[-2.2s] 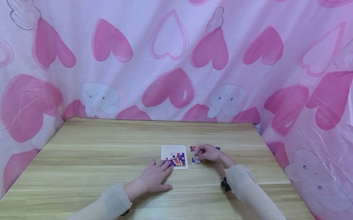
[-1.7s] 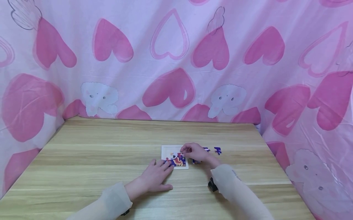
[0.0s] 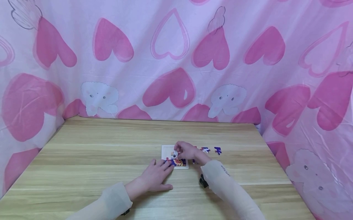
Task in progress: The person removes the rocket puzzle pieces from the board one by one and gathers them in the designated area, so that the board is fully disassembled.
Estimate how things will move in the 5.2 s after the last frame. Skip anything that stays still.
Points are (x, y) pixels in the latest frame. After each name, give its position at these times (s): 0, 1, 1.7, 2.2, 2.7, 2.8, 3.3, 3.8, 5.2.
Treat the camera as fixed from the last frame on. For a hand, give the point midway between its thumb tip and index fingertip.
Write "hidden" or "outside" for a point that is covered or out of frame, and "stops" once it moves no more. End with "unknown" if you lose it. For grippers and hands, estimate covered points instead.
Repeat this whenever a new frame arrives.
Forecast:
white puzzle piece with rocket window: (175, 155) (176, 156) (192, 159) (205, 160) (208, 160) stops
right hand: (176, 156) (177, 152) (192, 154) (206, 155) (209, 157) (209, 157) (210, 157) (199, 156) (181, 156)

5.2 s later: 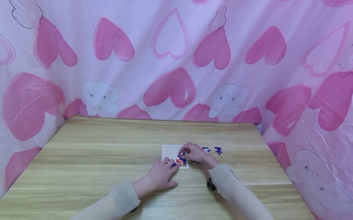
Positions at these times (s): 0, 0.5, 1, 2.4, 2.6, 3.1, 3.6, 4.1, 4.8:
purple and red edge puzzle piece: (182, 155) (183, 156) (185, 156) (215, 158) (217, 159) (220, 161) (221, 161) (222, 161) hidden
right hand: (181, 156) (181, 156) (184, 155) (216, 158) (219, 159) (222, 160) (223, 160) (222, 159) (206, 157)

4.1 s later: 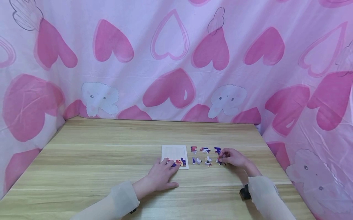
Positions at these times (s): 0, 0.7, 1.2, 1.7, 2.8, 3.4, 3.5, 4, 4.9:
turquoise and blue corner puzzle piece: hidden (168, 162) (168, 162) (168, 162) (168, 163) (168, 163) (168, 163) (172, 160) (194, 168)
left hand: (180, 177) (174, 177) stops
right hand: (221, 159) (205, 157) (191, 157) (175, 156) (169, 159) (167, 158) (167, 159) (173, 155) (194, 164)

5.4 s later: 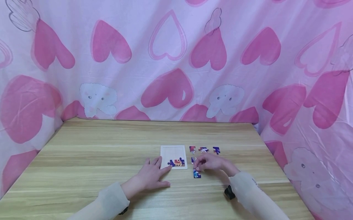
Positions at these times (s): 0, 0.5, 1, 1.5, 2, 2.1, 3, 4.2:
right hand: (197, 170) (198, 170) (190, 163) (181, 162) (177, 163) stops

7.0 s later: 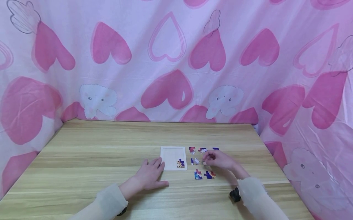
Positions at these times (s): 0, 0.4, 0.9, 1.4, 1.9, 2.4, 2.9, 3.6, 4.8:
purple and yellow corner puzzle piece: (181, 164) (181, 164) (181, 164) (181, 164) (181, 163) (181, 163) (182, 162) (195, 162) (222, 172)
right hand: (205, 163) (194, 162) (185, 162) (180, 162) (180, 164) (180, 165) (181, 163) (195, 163) (221, 173)

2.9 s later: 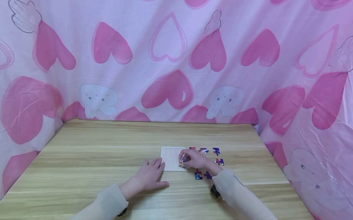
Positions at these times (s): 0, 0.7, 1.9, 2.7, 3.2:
purple and yellow corner puzzle piece: (183, 162) (195, 162) (222, 172) stops
right hand: (181, 163) (195, 163) (222, 173) (223, 170) (226, 162)

